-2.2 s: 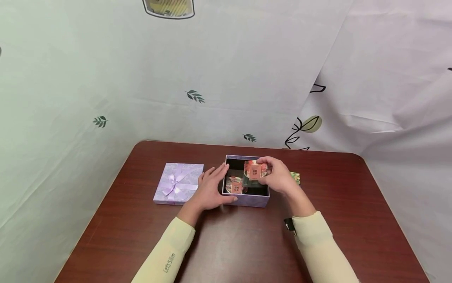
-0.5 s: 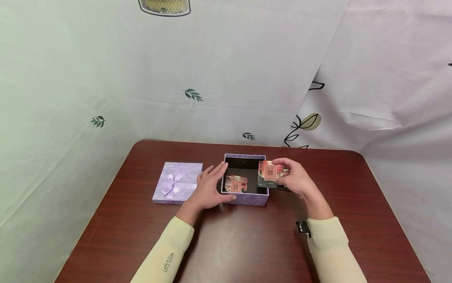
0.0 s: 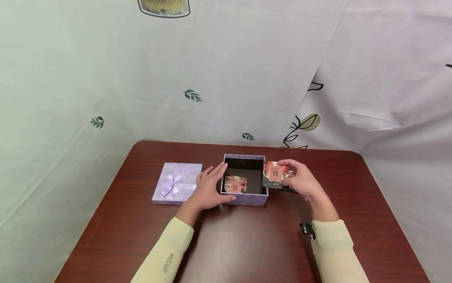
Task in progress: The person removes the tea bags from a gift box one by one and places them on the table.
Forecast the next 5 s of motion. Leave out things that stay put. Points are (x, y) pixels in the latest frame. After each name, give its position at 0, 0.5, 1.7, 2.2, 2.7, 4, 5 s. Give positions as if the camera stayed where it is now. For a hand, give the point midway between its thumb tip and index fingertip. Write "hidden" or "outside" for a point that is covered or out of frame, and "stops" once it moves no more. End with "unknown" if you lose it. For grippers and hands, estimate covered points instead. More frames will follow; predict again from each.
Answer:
red tea bag packet: (275, 175) (283, 176) (297, 180) (302, 182) (306, 183) (311, 183) (309, 182)
right hand: (278, 175) (286, 175) (303, 179) (309, 180) (313, 181) (319, 183) (317, 183)

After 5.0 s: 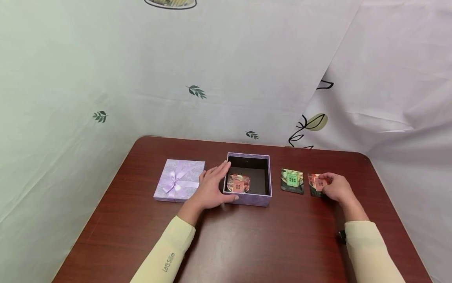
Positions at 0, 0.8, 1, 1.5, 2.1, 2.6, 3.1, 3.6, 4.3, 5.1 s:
right hand: (322, 185) (323, 185) (323, 182) (317, 171) (309, 164) (295, 161) (283, 163) (273, 166) (253, 175) (242, 179)

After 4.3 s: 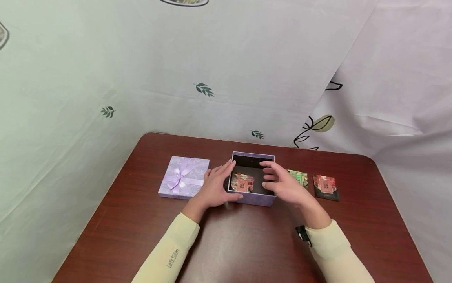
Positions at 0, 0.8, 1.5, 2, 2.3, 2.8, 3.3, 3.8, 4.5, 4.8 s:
salmon-pink tea bag packet: (242, 184) (242, 184) (242, 184) (241, 184) (241, 183) (240, 183) (241, 181) (244, 179) (250, 176) (253, 175)
right hand: (259, 175) (247, 178) (244, 180) (244, 181) (244, 180) (241, 184) (241, 182) (244, 179) (251, 176) (255, 176)

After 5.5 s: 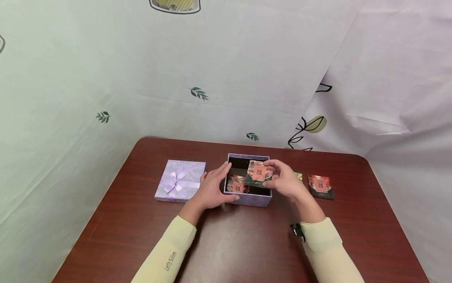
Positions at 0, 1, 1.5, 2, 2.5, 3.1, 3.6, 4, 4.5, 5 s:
salmon-pink tea bag packet: (258, 174) (276, 176) (282, 177) (288, 179) (298, 181) (307, 184) (316, 185) (324, 186) (332, 188) (340, 188)
right hand: (261, 175) (280, 178) (285, 179) (292, 181) (301, 183) (312, 185) (321, 186) (330, 188) (338, 190) (346, 190)

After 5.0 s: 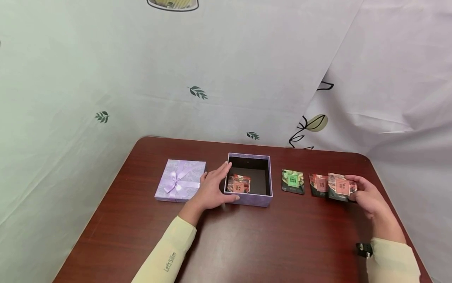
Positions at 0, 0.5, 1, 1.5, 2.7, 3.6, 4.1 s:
salmon-pink tea bag packet: (342, 188) (347, 190) (350, 190) hidden (350, 191) stops
right hand: (348, 190) (354, 191) (358, 191) unknown

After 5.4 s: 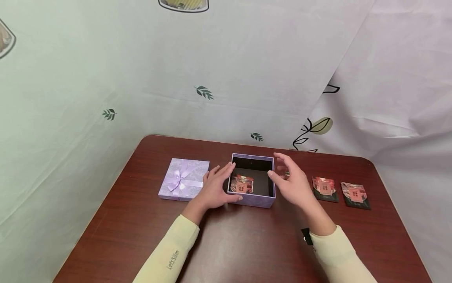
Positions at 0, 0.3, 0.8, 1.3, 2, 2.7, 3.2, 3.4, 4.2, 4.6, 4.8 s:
reddish-brown tea bag packet: (242, 186) (242, 186) (242, 186) (242, 186) (239, 185) (239, 184) (239, 185) (239, 184) (247, 177) (252, 173) (257, 174)
right hand: (269, 164) (258, 169) (247, 173) (244, 179) (244, 180) (242, 182) (241, 184) (241, 183) (248, 175) (255, 172) (259, 173)

